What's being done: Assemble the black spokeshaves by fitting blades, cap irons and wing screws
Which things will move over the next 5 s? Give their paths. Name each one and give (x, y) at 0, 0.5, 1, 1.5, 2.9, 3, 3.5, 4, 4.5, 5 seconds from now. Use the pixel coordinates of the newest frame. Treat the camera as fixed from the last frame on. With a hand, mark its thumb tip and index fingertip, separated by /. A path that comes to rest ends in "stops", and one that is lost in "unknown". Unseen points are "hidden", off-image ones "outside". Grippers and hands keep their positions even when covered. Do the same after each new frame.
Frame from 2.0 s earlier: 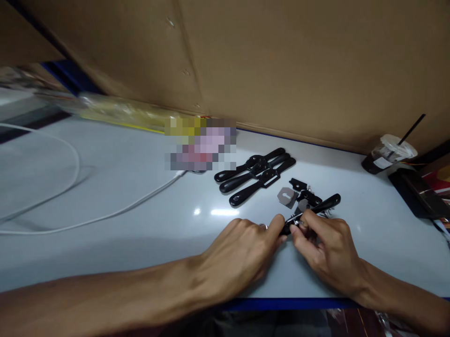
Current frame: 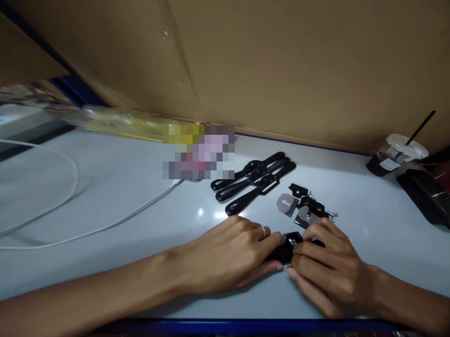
right hand: (293, 264)/(296, 277) (292, 263)/(296, 276) (295, 256)/(297, 269) (294, 250)/(297, 260) (288, 245)/(294, 251) (289, 243)/(292, 245) (294, 241)/(284, 243) (288, 248)/(287, 253) (291, 240)/(286, 243) (284, 247)/(289, 251)

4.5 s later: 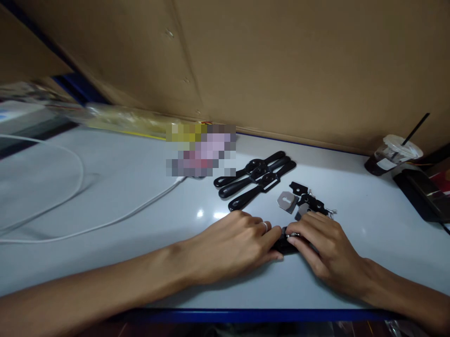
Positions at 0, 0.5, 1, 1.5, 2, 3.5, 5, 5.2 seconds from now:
black spokeshave body: (284, 243) (284, 242) (284, 242) (285, 243) (286, 243) (292, 243) (296, 235) (277, 191)
steel spokeshave blade: hidden hidden hidden hidden hidden (308, 213) (315, 220) (315, 220)
black cap iron: hidden hidden hidden (289, 237) (290, 237) (315, 199) (312, 208) (312, 208)
silver wing screw: (293, 235) (294, 238) (294, 236) (294, 233) (294, 235) (327, 193) (324, 200) (324, 200)
left hand: (281, 249)/(266, 244) (278, 252)/(264, 245) (278, 251)/(265, 245) (277, 252)/(265, 243) (279, 251)/(265, 244) (278, 251)/(264, 245) (285, 248)/(263, 239) (269, 202)/(250, 203)
right hand: (292, 234)/(287, 238) (286, 241)/(290, 245) (291, 239)/(290, 248) (291, 234)/(286, 234) (293, 236)/(286, 234) (317, 192)/(328, 208) (334, 171)/(357, 193) (344, 170)/(353, 185)

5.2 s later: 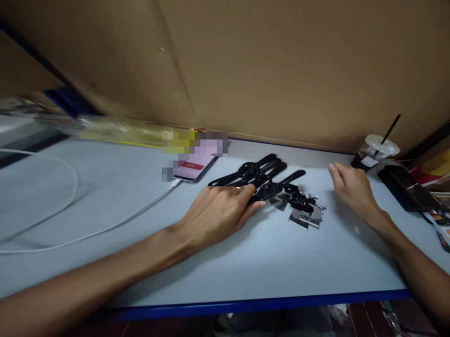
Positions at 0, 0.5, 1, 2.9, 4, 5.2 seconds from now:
black spokeshave body: (268, 191) (262, 191) (269, 188) hidden (289, 229) (292, 229)
left hand: (260, 201)/(242, 204) (256, 201)/(241, 202) (256, 186)/(246, 182) unknown
right hand: (329, 168)/(338, 181) (312, 186)/(320, 198) (314, 179)/(323, 191) (281, 198)/(281, 186) (307, 194)/(305, 187) (297, 204)/(293, 193)

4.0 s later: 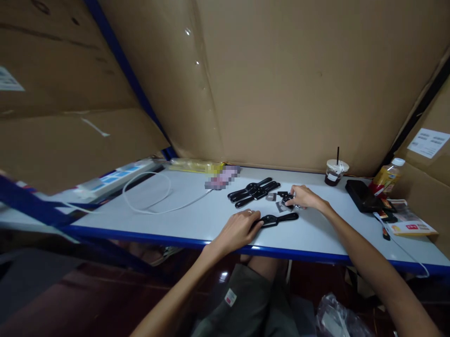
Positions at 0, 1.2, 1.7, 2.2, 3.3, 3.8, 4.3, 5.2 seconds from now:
steel spokeshave blade: (283, 207) hidden (280, 207) (278, 206) (267, 217) stops
left hand: (262, 224)/(258, 223) (255, 222)/(266, 216) (255, 221)/(265, 216) stops
right hand: (288, 201)/(289, 198) (278, 207)/(277, 200) (282, 200)/(282, 194) (278, 202)/(278, 198) (270, 208)/(271, 204) (283, 195)/(284, 190) (294, 193)/(294, 187) (281, 199)/(281, 193)

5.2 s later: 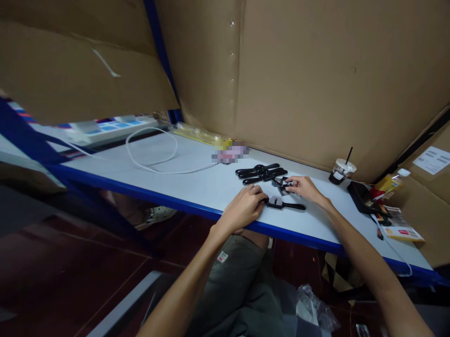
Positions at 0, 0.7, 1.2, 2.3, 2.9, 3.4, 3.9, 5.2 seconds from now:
black cap iron: (285, 187) (276, 200) (276, 201) (274, 201) hidden hidden (275, 199) (275, 200)
silver wing screw: hidden hidden (303, 193) (276, 196) stops
right hand: (286, 186)/(286, 182) (274, 194)/(278, 197) (300, 189)/(300, 186) (274, 196)/(276, 199) (272, 197)/(277, 200) (273, 193)/(276, 195) stops

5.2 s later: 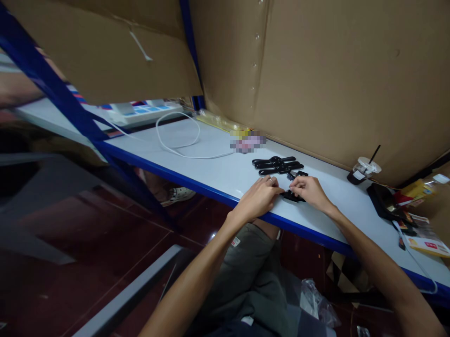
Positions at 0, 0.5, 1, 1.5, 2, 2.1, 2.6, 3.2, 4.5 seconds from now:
left hand: (272, 195)/(286, 192) (272, 195)/(285, 193) (272, 194)/(286, 192) (272, 195)/(286, 192) (273, 194)/(286, 192) (273, 194)/(286, 192) (273, 194)/(286, 192) (274, 194)/(285, 192) (282, 200)/(288, 190)
right hand: (289, 187)/(290, 191) (292, 185)/(298, 195) (290, 187)/(296, 199) (290, 186)/(297, 199) (290, 186)/(297, 199) (291, 185)/(298, 198) (290, 187)/(297, 199) (299, 188)/(297, 191) (302, 201)/(296, 201)

